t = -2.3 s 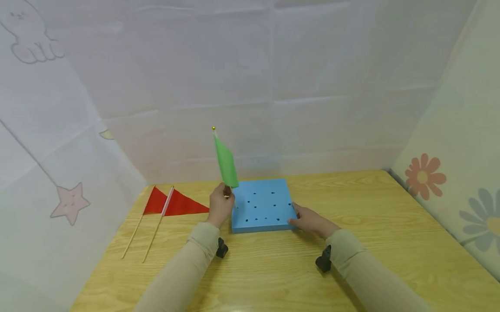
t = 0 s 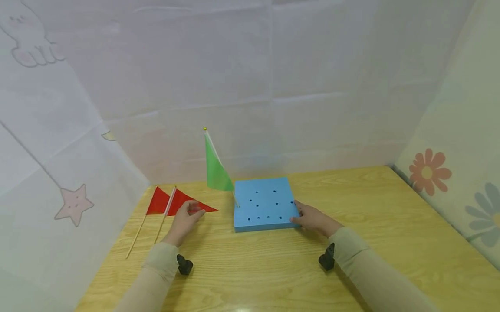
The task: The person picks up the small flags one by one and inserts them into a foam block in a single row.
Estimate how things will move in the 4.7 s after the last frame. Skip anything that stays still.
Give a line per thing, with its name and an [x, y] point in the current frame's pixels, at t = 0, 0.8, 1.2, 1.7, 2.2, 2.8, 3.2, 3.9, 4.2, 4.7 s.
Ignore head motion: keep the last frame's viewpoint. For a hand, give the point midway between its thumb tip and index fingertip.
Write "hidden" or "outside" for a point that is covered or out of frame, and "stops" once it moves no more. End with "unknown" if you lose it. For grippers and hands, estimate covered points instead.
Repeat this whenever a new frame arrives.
left hand: [205, 208] [177, 216] [166, 221] [158, 227] [160, 231] [158, 235] [156, 235] [158, 237] [161, 235] [167, 229]

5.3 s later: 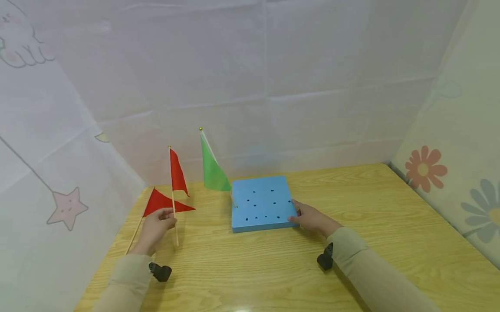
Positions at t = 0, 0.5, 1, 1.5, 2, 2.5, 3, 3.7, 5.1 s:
small red flag: [177, 179] [182, 166] [195, 158] [213, 155] [229, 154] [242, 152] [252, 153] [249, 156] [247, 160]
left hand: [179, 215] [191, 204] [209, 196] [224, 190] [237, 188] [245, 183] [256, 184] [256, 187] [256, 196]

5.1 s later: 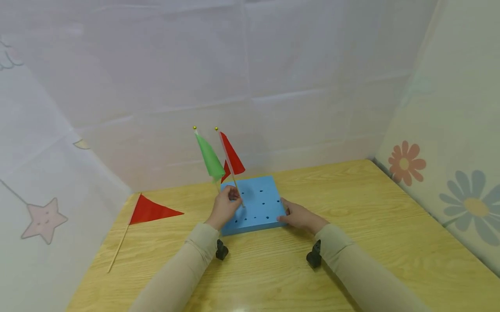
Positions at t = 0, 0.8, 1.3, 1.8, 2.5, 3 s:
left hand: [245, 197] [242, 200] [227, 206] [208, 210] [171, 221] [149, 231]

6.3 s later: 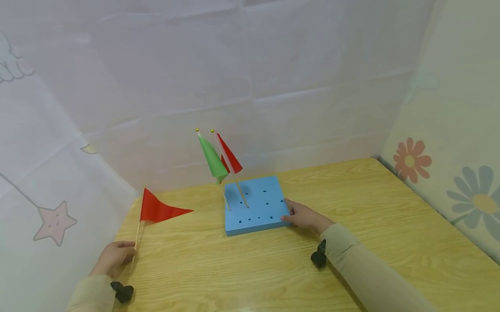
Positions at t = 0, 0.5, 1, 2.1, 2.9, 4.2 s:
small red flag: hidden [156, 194] [159, 174] [198, 154] [233, 154] [256, 157]

